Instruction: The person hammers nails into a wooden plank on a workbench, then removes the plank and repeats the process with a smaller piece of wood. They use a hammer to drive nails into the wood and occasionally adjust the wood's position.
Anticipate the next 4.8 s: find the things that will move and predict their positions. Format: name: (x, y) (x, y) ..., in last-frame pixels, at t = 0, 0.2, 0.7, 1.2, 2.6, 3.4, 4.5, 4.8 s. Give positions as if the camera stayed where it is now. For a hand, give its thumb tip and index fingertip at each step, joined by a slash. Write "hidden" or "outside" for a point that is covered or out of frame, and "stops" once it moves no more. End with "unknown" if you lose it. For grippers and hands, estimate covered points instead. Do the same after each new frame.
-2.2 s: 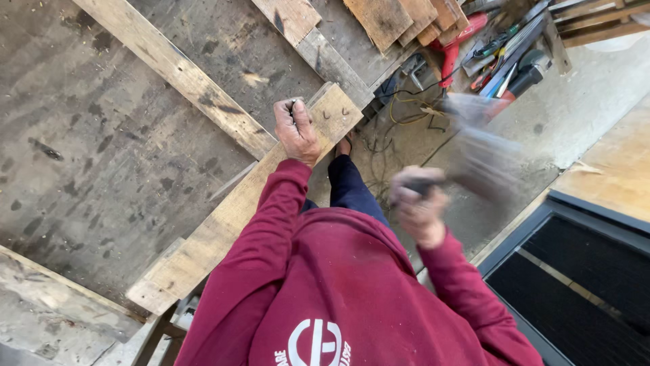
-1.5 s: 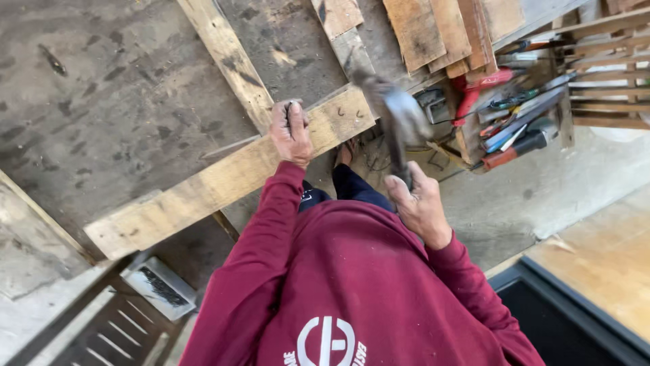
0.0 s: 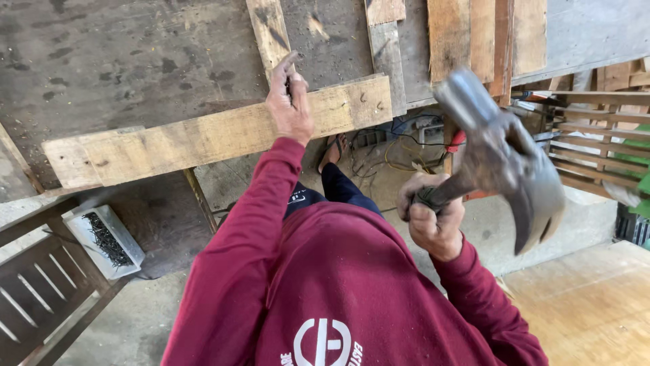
claw hammer: (477, 173) (388, 142) (390, 179) (381, 178) (481, 172) (371, 152) (407, 80) (407, 80)
long pale wooden plank: (239, 132) (237, 132) (231, 130) (235, 131) (226, 139) (223, 137) (205, 155) (214, 148)
short thick wooden block: (69, 160) (69, 160) (69, 160) (69, 160) (69, 160) (69, 160) (69, 160) (82, 167)
handful of nails: (288, 85) (291, 80) hidden hidden (271, 88) (267, 84) (74, 230) hidden
left hand: (295, 80)/(296, 61) (296, 76)/(299, 68) (334, 81)/(326, 88) (320, 81)/(314, 66) (275, 79)/(270, 66) (271, 74)/(271, 66) (83, 213)/(32, 218) (63, 209)/outside
right hand: (421, 203)/(417, 194) (388, 177)/(397, 184) (413, 172)/(418, 158) (404, 185)/(404, 160) (463, 181)/(444, 168) (369, 175)/(371, 187) (223, 212)/(224, 207) (176, 178)/(173, 184)

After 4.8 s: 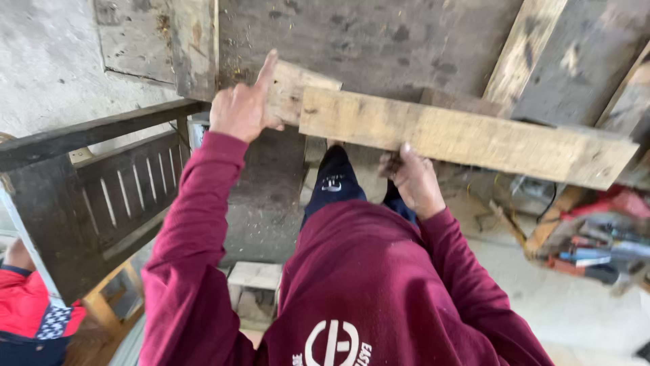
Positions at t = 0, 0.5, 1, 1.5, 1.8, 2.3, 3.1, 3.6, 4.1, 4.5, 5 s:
long pale wooden plank: (462, 137) (477, 143) (475, 131) (474, 128) (472, 132) (474, 126) (478, 138) (483, 136) (468, 126) (473, 126) (472, 134)
short thick wooden block: (291, 91) (274, 62) (270, 57) stops
left hand: (283, 127)/(264, 50) (285, 109)/(252, 28) (451, 144)/(476, 94) (458, 159)/(467, 98) (457, 165)/(463, 104) (465, 164)/(476, 100) (415, 176)/(426, 177) (435, 162)/(442, 102) (433, 158)/(446, 103) (434, 153)/(449, 100) (432, 151)/(443, 105)
right hand: (410, 148)/(396, 151) (428, 149)/(409, 154) (461, 163)/(498, 144) (456, 153)/(458, 136) (456, 156)/(457, 140) (461, 149)/(457, 136) (444, 225)/(449, 220) (459, 189)/(475, 176) (470, 149)/(444, 141) (459, 147)/(447, 136) (450, 162)/(479, 131)

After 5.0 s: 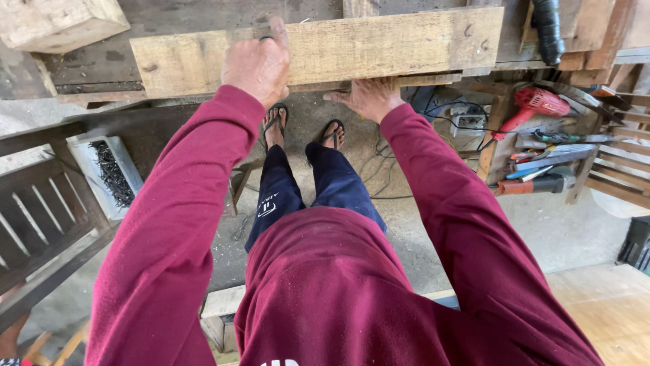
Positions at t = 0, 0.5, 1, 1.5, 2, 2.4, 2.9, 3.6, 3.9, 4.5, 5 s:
long pale wooden plank: (323, 52) (319, 48) (333, 48) (288, 62) (258, 73) (266, 70) (267, 66) (289, 67) (291, 61) (297, 54) (276, 51)
short thick wooden block: (63, 22) (63, 22) (63, 22) (12, 10) (91, 67) (94, 69) (93, 69) (140, 33) stops
left hand: (283, 84)/(268, 22) (286, 96)/(260, 15) (149, 82)/(172, 80) (22, 82)/outside (82, 121)/(32, 36) (120, 116)/(68, 32) (134, 113)/(89, 37) (117, 117)/(91, 49) (104, 73)/(107, 78) (104, 63)/(109, 69) (167, 87)/(137, 48)
right hand: (328, 97)/(351, 54) (329, 96)/(348, 52) (326, 92)/(350, 53) (212, 134)/(213, 124) (169, 104)/(157, 108) (166, 98)/(185, 131) (202, 92)/(206, 109) (204, 116)/(217, 101) (236, 120)/(231, 84) (228, 103)/(240, 69) (270, 136)/(291, 98)

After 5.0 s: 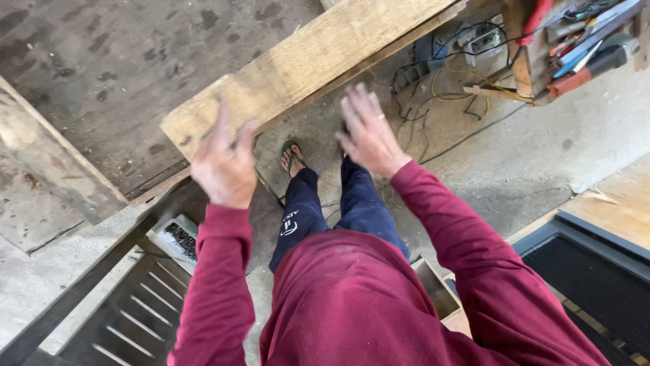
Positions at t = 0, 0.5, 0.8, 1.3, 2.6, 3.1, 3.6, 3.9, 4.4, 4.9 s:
long pale wooden plank: (315, 61) (337, 57) (336, 58) (341, 51) (351, 51) (335, 62) (323, 73) (306, 81) (323, 77) (339, 71)
left hand: (254, 125)/(222, 106) (328, 104)/(279, 46) (330, 103)/(280, 43) (330, 100)/(291, 36) (214, 175)/(212, 169) (191, 175)/(189, 165) (192, 176)/(191, 164) (189, 182)/(186, 168) (189, 179)/(185, 168) (199, 180)/(188, 172)
right hand: (336, 137)/(342, 94) (350, 98)/(351, 44) (351, 99)/(351, 48) (355, 86)/(334, 86) (347, 89)/(347, 41) (350, 101)/(357, 61) (264, 142)/(256, 127) (270, 140)/(258, 138) (277, 140)/(255, 136) (258, 151)/(250, 117)

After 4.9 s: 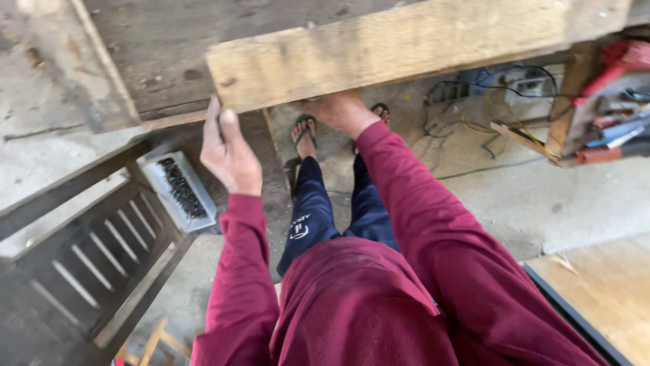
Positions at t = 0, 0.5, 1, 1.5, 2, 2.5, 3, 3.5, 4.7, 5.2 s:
claw hammer: hidden hidden hidden hidden hidden hidden hidden hidden outside (576, 2)
long pale wooden plank: (416, 46) (398, 41) (414, 29) (414, 26) (420, 27) (412, 36) (402, 44) (413, 31) outside (446, 21)
handful of nails: hidden hidden hidden hidden hidden outside (323, 1) (307, 3) (441, 61) hidden
left hand: (226, 114)/(214, 100) (405, 94)/(389, 64) (438, 45)/outside (445, 26)/outside (456, 8)/outside outside outside outside (459, 47)/(451, 36) (462, 35)/(432, 13)
right hand: (293, 104)/(298, 63) (411, 103)/(460, 44) (411, 84)/(431, 21) (416, 82)/(431, 27) (421, 87)/(449, 33) (319, 122)/(333, 77) (304, 97)/(321, 50) (340, 176)/(349, 146) outside (534, 64)/(556, 62)

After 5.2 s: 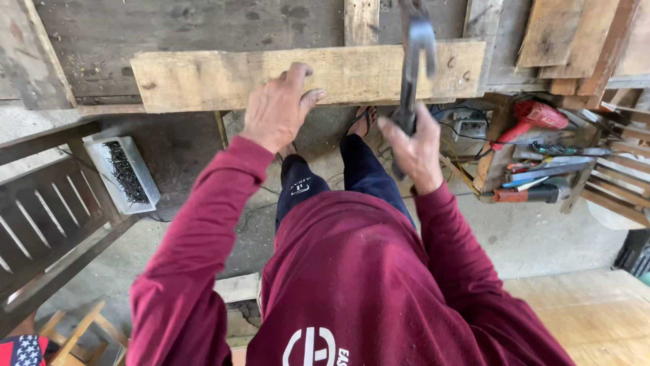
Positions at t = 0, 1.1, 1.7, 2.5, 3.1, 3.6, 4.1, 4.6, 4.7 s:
claw hammer: (410, 76) (451, 55) (370, 144) (362, 140) (368, 143) (431, 184) (419, 156) (476, 217) (483, 292)
long pale wooden plank: (310, 76) (290, 84) (297, 84) (294, 83) (283, 81) (277, 78) (268, 74) (260, 70) (262, 76)
handful of nails: hidden hidden (262, 138) (303, 89) (305, 95) (261, 33) (254, 36) (247, 27) (248, 34)
left hand: (323, 89)/(303, 67) (309, 117)/(288, 48) (251, 112)/(258, 108) (326, 81)/(325, 70) (323, 88)/(327, 77) (271, 15)/(279, 17) (259, 14)/(262, 18) (255, 12)/(256, 16) (254, 12)/(254, 17)
right hand: (383, 120)/(400, 121) (432, 75)/(459, 63) (360, 176)/(364, 181) (358, 179)/(359, 178) (354, 179)/(361, 181) (370, 215)/(373, 192) (362, 203)/(357, 191) (408, 209)/(387, 198) (380, 207)/(372, 196)

